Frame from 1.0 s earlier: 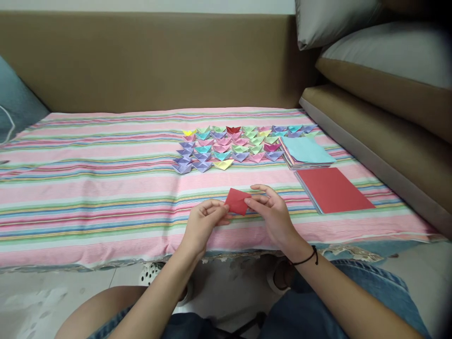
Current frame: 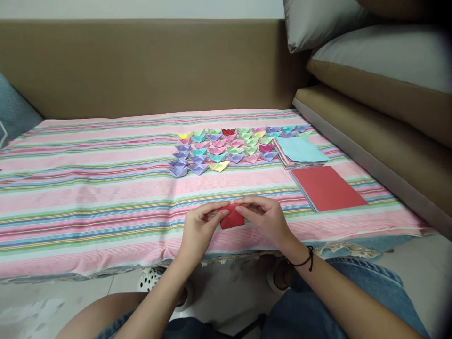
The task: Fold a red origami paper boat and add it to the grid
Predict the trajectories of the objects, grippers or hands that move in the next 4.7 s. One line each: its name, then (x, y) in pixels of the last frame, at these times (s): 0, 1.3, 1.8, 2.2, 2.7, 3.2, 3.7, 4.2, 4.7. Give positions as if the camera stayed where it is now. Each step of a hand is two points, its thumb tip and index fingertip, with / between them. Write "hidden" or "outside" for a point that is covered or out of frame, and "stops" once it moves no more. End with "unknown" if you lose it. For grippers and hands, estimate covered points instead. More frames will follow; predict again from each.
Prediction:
folded red origami paper: (232, 217) (232, 221) (231, 221) (233, 224) (232, 227) (239, 219) (238, 227) (231, 219) (231, 214)
left hand: (229, 210)/(230, 204) (235, 220)/(233, 211) (234, 220)/(231, 211) (236, 216)/(234, 218) (234, 217)/(234, 221) (233, 212)/(232, 218) (244, 230)/(231, 208) (238, 220)/(236, 209) (237, 218)/(228, 196)
right hand: (238, 209)/(235, 203) (236, 212)/(234, 212) (236, 212)/(234, 209) (236, 214)/(236, 205) (236, 217)/(235, 207) (243, 210)/(244, 201) (239, 214)/(240, 203) (239, 208)/(239, 212) (239, 210)/(238, 205)

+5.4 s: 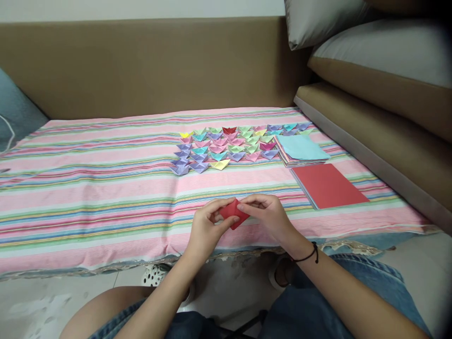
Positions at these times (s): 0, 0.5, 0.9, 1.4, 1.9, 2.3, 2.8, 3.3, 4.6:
folded red origami paper: (234, 214) (236, 219) (236, 219) (228, 209) (229, 212) (227, 210) (225, 206) (224, 203) (230, 206)
left hand: (240, 218)/(237, 201) (241, 221)/(242, 205) (240, 219)/(242, 204) (234, 210)/(228, 194) (237, 212)/(234, 199) (236, 211)/(234, 197) (230, 206)/(226, 193) (227, 203)/(221, 191) (234, 217)/(230, 196)
right hand: (239, 206)/(239, 205) (239, 208)/(240, 208) (239, 206)/(240, 211) (240, 203)/(240, 209) (239, 201)/(242, 210) (239, 203)/(239, 212) (234, 208)/(238, 218) (229, 211)/(236, 226) (241, 208)/(239, 204)

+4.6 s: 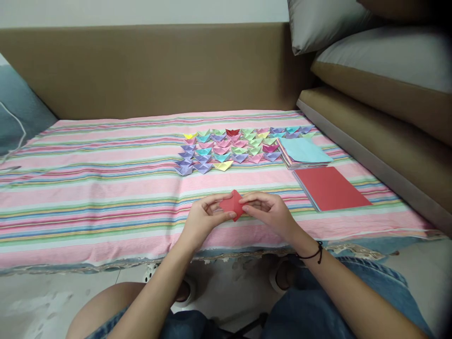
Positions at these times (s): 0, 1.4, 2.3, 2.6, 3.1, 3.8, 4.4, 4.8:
left hand: (238, 216)/(234, 196) (240, 209)/(240, 205) (239, 212)/(240, 209) (237, 213)/(240, 207) (238, 212)/(239, 209) (240, 211)/(240, 210) (234, 204)/(230, 204) (239, 209)/(237, 197)

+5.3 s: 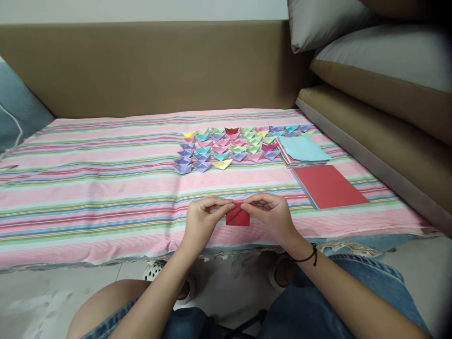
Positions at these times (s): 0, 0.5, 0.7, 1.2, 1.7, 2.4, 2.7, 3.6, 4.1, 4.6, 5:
folded red origami paper: (237, 214) (240, 214) (242, 210) (241, 211) (241, 212) (241, 211) (242, 211) (244, 216) (245, 216) (242, 208) (242, 200)
left hand: (235, 206)/(233, 205) (238, 206)/(233, 198) (238, 206)/(233, 192) (236, 207)/(234, 202) (235, 203)/(234, 205) (236, 203)/(233, 203) (237, 203)/(234, 202) (241, 208)/(236, 208) (239, 207)/(226, 200) (235, 202)/(218, 198) (236, 203)/(218, 198)

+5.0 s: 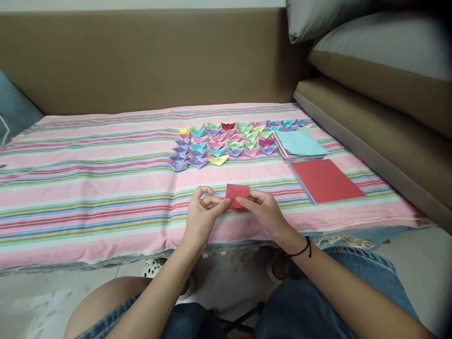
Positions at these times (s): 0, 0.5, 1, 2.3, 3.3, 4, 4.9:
left hand: (232, 199)/(213, 195) (239, 206)/(237, 198) (234, 202)/(233, 193) (231, 200)/(228, 191) (235, 203)/(220, 190) (237, 206)/(237, 209) (238, 208)/(227, 198)
right hand: (236, 198)/(235, 201) (238, 198)/(235, 203) (237, 199)/(237, 206) (242, 191)/(237, 205) (235, 203)/(235, 205) (235, 206)/(237, 210) (239, 198)/(238, 206)

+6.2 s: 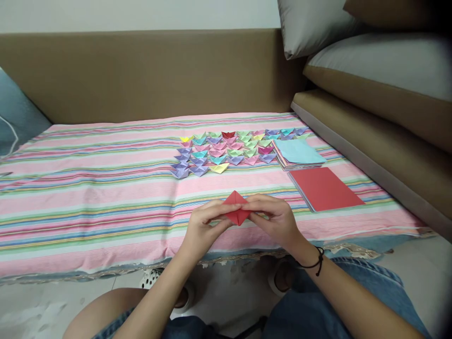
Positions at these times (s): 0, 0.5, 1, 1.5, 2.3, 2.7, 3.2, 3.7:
folded red origami paper: (237, 207) (232, 204) (230, 204) (229, 207) (231, 213) stops
left hand: (235, 218)/(240, 206) (231, 213)/(235, 209) (235, 214)/(236, 212) (234, 215)/(234, 197) (232, 209)/(230, 208) (233, 208)/(230, 210) (231, 209)/(224, 198) (231, 208)/(217, 201)
right hand: (246, 212)/(239, 209) (245, 212)/(241, 205) (241, 213)/(240, 210) (242, 211)/(240, 214) (239, 209)/(241, 208) (238, 211)/(241, 209) (239, 208)/(243, 199) (235, 215)/(242, 199)

